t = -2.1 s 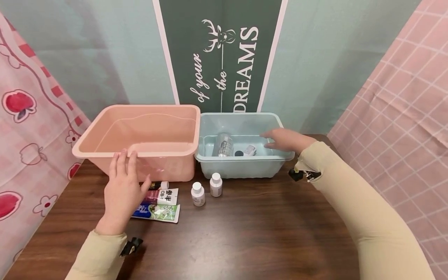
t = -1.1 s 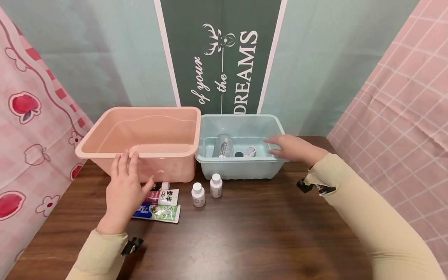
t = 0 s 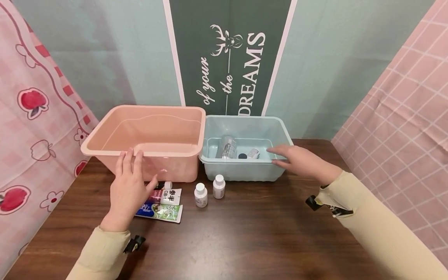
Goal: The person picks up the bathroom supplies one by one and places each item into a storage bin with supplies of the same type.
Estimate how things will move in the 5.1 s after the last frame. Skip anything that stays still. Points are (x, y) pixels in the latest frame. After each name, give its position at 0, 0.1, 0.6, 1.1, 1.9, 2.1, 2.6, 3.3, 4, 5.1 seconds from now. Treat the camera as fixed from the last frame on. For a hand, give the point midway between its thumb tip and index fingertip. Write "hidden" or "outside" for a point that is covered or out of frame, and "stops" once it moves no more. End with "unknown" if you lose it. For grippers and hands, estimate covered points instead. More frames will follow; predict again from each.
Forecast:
right hand: (276, 157) (276, 158) (274, 166) (275, 170) (265, 181) (263, 182) (258, 183) (250, 186) (242, 189) (232, 186)

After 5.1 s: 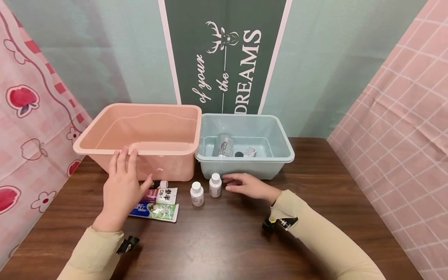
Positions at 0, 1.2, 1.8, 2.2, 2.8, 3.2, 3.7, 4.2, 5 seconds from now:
small white plastic bottle: (216, 185) (215, 185) (218, 188) (218, 187) (219, 188) (222, 189) (225, 188) (233, 187) (243, 186)
right hand: (228, 184) (217, 189) (219, 191) (218, 191) (221, 193) (225, 192) (229, 191) (238, 190) (248, 188)

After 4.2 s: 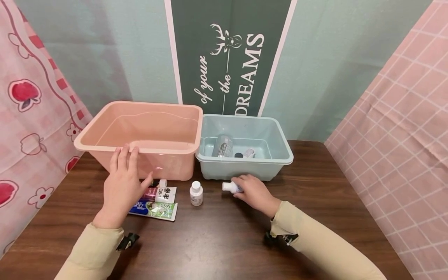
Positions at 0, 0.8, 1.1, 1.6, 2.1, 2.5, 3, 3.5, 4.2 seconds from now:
small white plastic bottle: (233, 187) (243, 187) (246, 187) (251, 186) (254, 186) stops
right hand: (237, 190) (247, 189) (250, 189) (256, 189) (260, 188) (263, 188) stops

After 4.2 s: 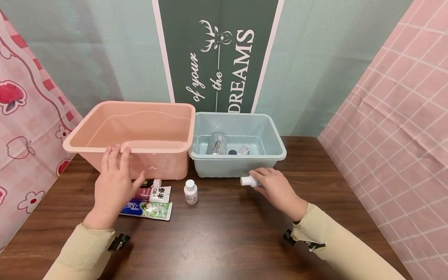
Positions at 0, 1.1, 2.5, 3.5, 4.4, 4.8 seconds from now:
small white plastic bottle: (251, 181) (252, 179) (252, 173) (253, 171) (255, 168) (256, 166)
right hand: (258, 182) (258, 180) (258, 173) (260, 172) (261, 169) (262, 167)

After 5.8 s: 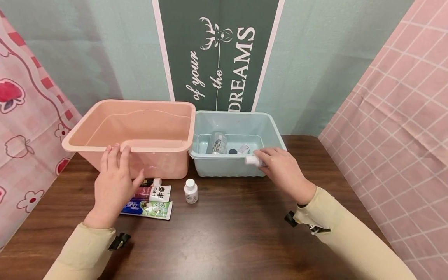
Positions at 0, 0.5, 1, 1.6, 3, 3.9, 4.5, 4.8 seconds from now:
small white plastic bottle: (256, 160) (256, 158) (256, 154) (256, 148) (254, 136) (252, 134) (252, 131) (253, 130)
right hand: (263, 162) (262, 159) (264, 155) (264, 149) (259, 138) (257, 137) (259, 135) (259, 133)

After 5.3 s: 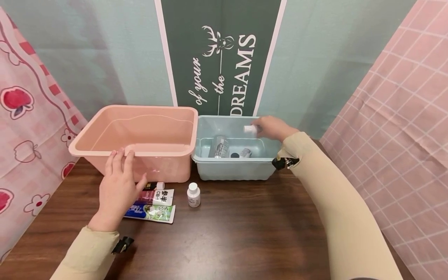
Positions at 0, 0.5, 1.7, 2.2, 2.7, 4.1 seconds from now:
small white plastic bottle: (253, 129) (250, 126) (247, 123) (249, 124) (246, 147) (246, 147)
right hand: (259, 133) (256, 129) (254, 126) (256, 127) (258, 123) (262, 139)

